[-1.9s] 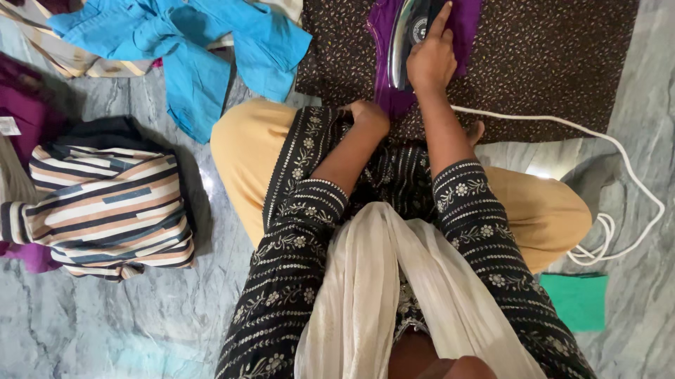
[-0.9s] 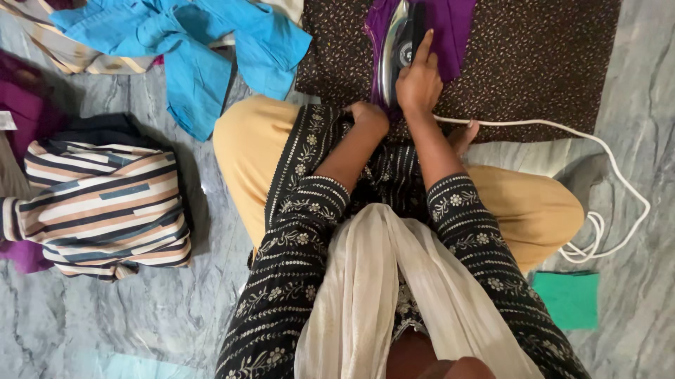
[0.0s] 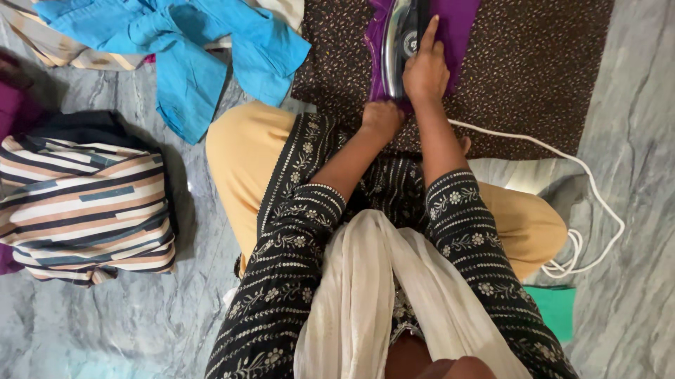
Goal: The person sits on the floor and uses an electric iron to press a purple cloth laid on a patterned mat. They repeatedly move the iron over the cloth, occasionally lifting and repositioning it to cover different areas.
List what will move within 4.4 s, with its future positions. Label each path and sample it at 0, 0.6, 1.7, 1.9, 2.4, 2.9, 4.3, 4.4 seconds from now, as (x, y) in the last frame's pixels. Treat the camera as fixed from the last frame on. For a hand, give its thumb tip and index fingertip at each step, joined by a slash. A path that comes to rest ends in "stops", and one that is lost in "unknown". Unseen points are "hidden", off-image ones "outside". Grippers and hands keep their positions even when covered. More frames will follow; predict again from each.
black and chrome electric iron: (406, 44) (403, 54) (413, 47) (415, 62) (428, 41) (459, 35) (449, 32) (448, 32)
left hand: (401, 112)/(391, 112) (392, 133)/(390, 125) (392, 135)/(391, 125) (393, 135)/(394, 126) (393, 136)/(392, 128) (393, 141)/(392, 129) (393, 131)/(390, 121) (397, 117)/(392, 112)
right hand: (416, 58)/(440, 15) (415, 68)/(435, 24) (425, 62)/(447, 18) (427, 76)/(447, 32) (438, 52)/(467, 12) (472, 47)/(503, 10) (459, 40)/(494, 5) (455, 45)/(489, 6)

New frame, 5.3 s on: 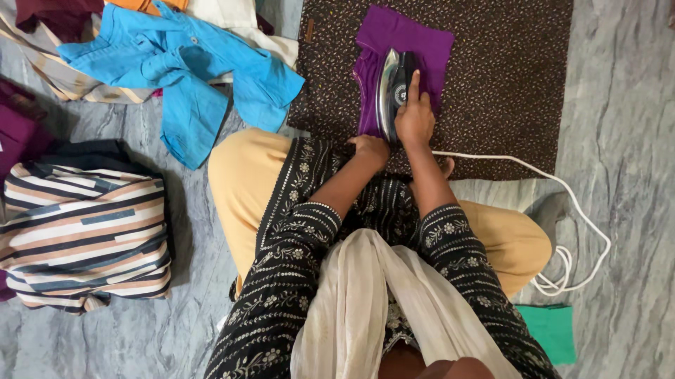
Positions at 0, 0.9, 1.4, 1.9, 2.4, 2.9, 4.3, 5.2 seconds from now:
black and chrome electric iron: (397, 96) (394, 86) (390, 101) (382, 69) (389, 78) (401, 97) (426, 110) (432, 80)
right hand: (406, 108)/(419, 70) (405, 96)/(415, 58) (402, 112)/(411, 75) (397, 79)/(400, 39) (402, 90)/(410, 51) (411, 107)/(427, 71) (433, 119)/(454, 85) (440, 91)/(464, 53)

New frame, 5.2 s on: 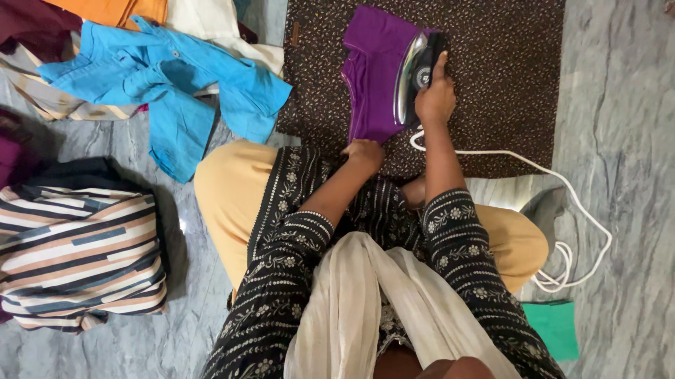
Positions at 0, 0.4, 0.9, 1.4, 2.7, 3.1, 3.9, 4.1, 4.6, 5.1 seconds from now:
black and chrome electric iron: (419, 78) (396, 104) (388, 89) (387, 72) (378, 67) (386, 77) (405, 95) (419, 80) (419, 86) (396, 106)
left hand: (373, 157)/(370, 152) (374, 161)/(371, 151) (375, 156)/(371, 150) (374, 155)/(370, 152) (373, 176)/(373, 157) (375, 174)/(373, 155) (378, 173)/(376, 156) (375, 171)/(375, 154) (375, 169)/(374, 153) (369, 172)/(370, 156)
right hand: (427, 88)/(448, 49) (402, 117)/(419, 79) (398, 102)/(412, 64) (397, 81)/(410, 44) (392, 76)/(400, 36) (396, 90)/(410, 50) (411, 106)/(433, 71) (424, 91)/(450, 55) (430, 95)/(448, 60) (405, 116)/(421, 81)

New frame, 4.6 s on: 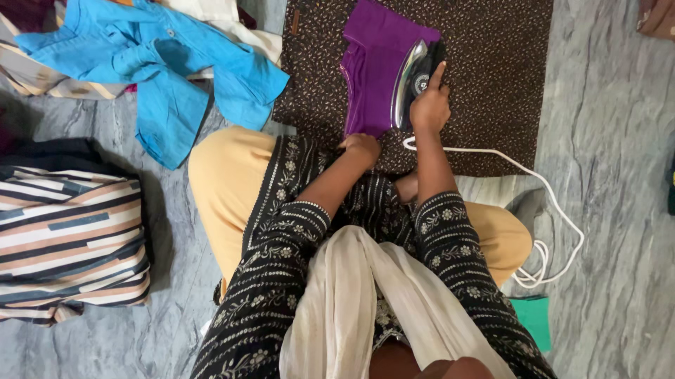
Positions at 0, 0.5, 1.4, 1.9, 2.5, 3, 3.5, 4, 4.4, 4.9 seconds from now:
black and chrome electric iron: (417, 84) (394, 103) (393, 69) (385, 104) (382, 80) (385, 78) (383, 108) (387, 86) (390, 70) (399, 106)
left hand: (369, 166)/(367, 150) (362, 168)/(363, 152) (367, 162)/(364, 146) (365, 174)/(363, 147) (366, 180)/(365, 161) (367, 180)/(366, 159) (368, 180)/(366, 158) (368, 178)/(368, 158) (369, 174)/(369, 155) (375, 173)/(371, 155)
right hand: (427, 94)/(447, 61) (402, 114)/(421, 80) (401, 80)/(419, 43) (392, 116)/(411, 80) (392, 92)/(408, 55) (394, 92)/(410, 52) (391, 122)/(409, 85) (398, 100)/(413, 63) (399, 80)/(411, 47) (406, 119)/(425, 88)

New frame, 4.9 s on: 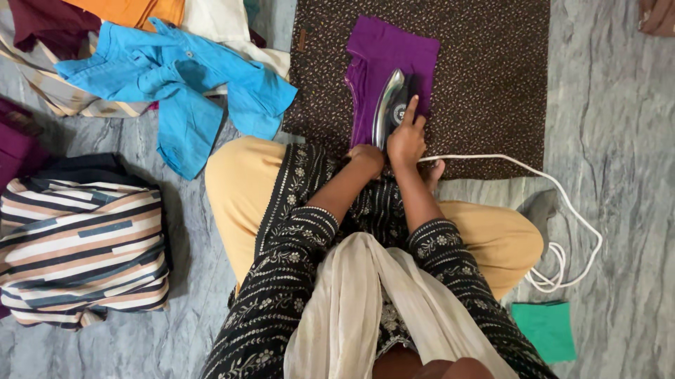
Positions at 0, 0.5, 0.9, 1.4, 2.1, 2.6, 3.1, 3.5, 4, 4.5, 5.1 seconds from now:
black and chrome electric iron: (395, 114) (406, 97) (420, 77) (414, 105) (388, 101) (390, 77) (388, 105) (390, 103) (401, 76) (415, 93) (412, 108)
right hand: (402, 126)/(419, 96) (410, 113)/(431, 78) (424, 92)/(448, 57) (419, 119)/(440, 85) (400, 114)/(407, 81) (400, 90)/(409, 54) (397, 119)/(408, 85) (399, 118)/(411, 83) (408, 92)/(424, 54) (419, 111)/(442, 75) (414, 123)/(439, 90)

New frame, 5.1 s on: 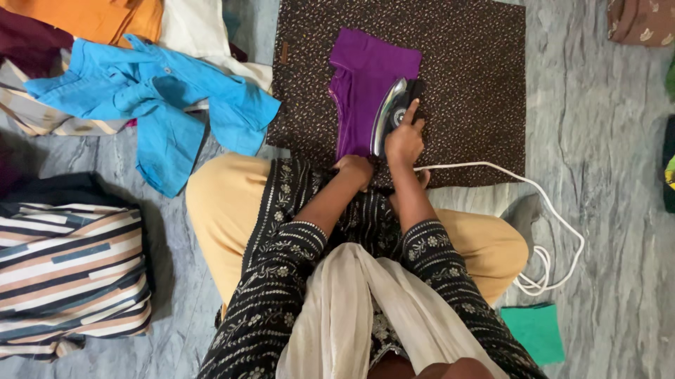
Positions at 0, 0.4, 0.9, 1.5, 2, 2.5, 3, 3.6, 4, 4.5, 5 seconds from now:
black and chrome electric iron: (395, 117) (406, 92) (391, 111) (369, 114) (366, 77) (374, 106) (393, 126) (400, 129) (426, 129) (461, 140) (457, 149)
left hand: (364, 192)/(362, 173) (362, 190)/(360, 173) (360, 189)/(360, 173) (358, 191)/(358, 174) (360, 191)/(358, 173) (364, 192)/(359, 173) (368, 172)/(367, 168) (367, 168)/(367, 163) (366, 165)/(365, 158) (363, 164)/(362, 156) (355, 157)/(356, 150)
right hand: (398, 132)/(421, 99) (408, 106)/(432, 72) (397, 123)/(414, 90) (379, 127)/(386, 93) (379, 93)/(385, 54) (383, 120)/(394, 85) (400, 139)/(415, 109) (402, 142)/(427, 112) (427, 142)/(459, 117) (464, 144)/(493, 137) (378, 156)/(371, 132)

